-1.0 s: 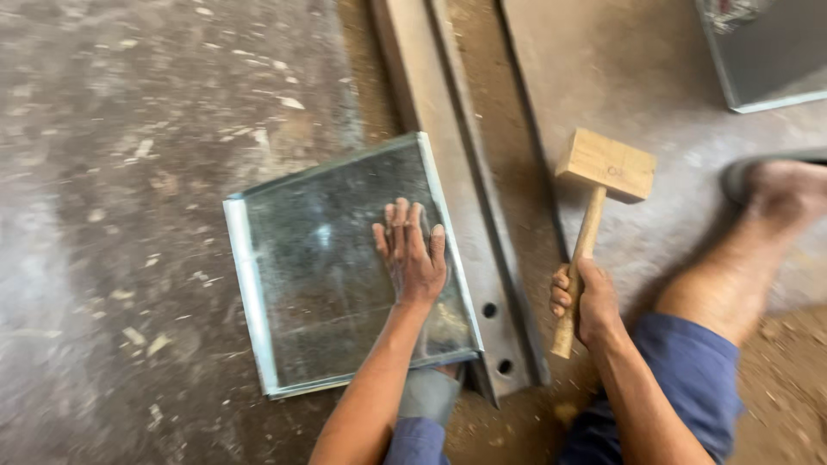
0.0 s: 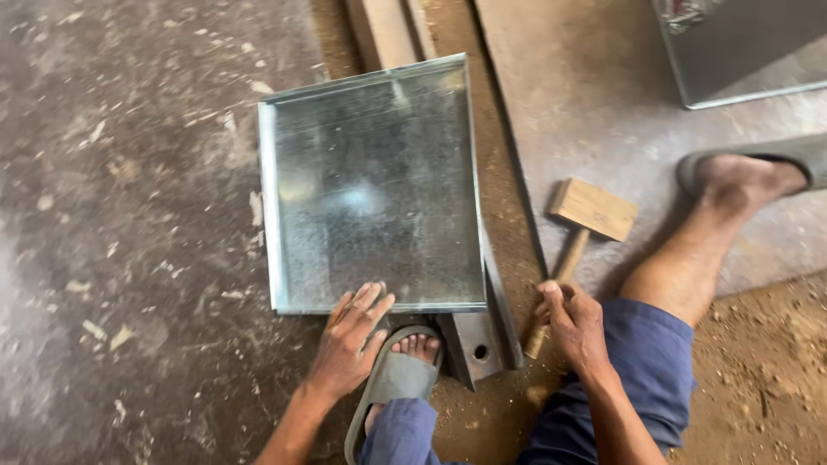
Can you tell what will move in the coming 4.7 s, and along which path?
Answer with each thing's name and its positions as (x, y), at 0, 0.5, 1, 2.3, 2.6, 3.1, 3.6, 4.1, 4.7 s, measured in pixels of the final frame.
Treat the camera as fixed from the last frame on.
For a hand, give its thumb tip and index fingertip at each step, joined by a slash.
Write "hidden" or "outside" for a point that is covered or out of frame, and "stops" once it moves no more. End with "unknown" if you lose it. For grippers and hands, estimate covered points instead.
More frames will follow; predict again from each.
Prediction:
square galvanized metal tray: (372, 194) (379, 191) (342, 213) (258, 263) (262, 258) (263, 246) (269, 213) (260, 223) (266, 224)
wooden mallet: (583, 235) (570, 231) (556, 227) (567, 231) (570, 238) (549, 357) (464, 255) (565, 281) (493, 262)
left hand: (375, 330)/(385, 297) (332, 298)/(342, 292) (354, 332)/(360, 320) (435, 300)/(433, 304) (435, 301)/(435, 309) (435, 303)/(433, 302) (431, 296)/(430, 293) (430, 297)/(430, 292) (437, 309)/(434, 303)
right hand: (548, 287)/(542, 293) (437, 202)/(452, 213) (470, 271)/(472, 285) (528, 270)/(558, 264) (550, 285)/(548, 304) (508, 387)/(500, 403) (490, 321)/(488, 343) (525, 361)/(514, 383) (502, 325)/(503, 359)

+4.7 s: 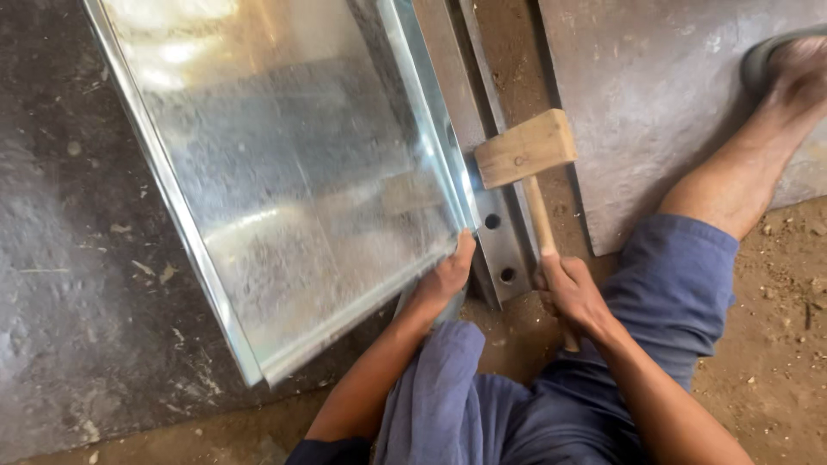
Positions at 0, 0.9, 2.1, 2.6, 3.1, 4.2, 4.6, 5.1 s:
square galvanized metal tray: (284, 155) (317, 131) (307, 129) (307, 138) (310, 140) (310, 147) stops
wooden mallet: (531, 183) (496, 112) outside (520, 21) (517, 160) (472, 4) outside (494, 99)
left hand: (469, 237)/(466, 232) outside outside (132, 36)/outside (142, 40)/outside (163, 81)/(117, 30) (164, 89)/(127, 46) (166, 87)/(127, 42)
right hand: (539, 251)/(540, 285) (465, 192)/(473, 204) (497, 83)/(499, 118) (537, 169)/(535, 205) (546, 242)/(557, 269) (502, 120)/(494, 147) (516, 90)/(506, 129) (475, 190)/(503, 211)

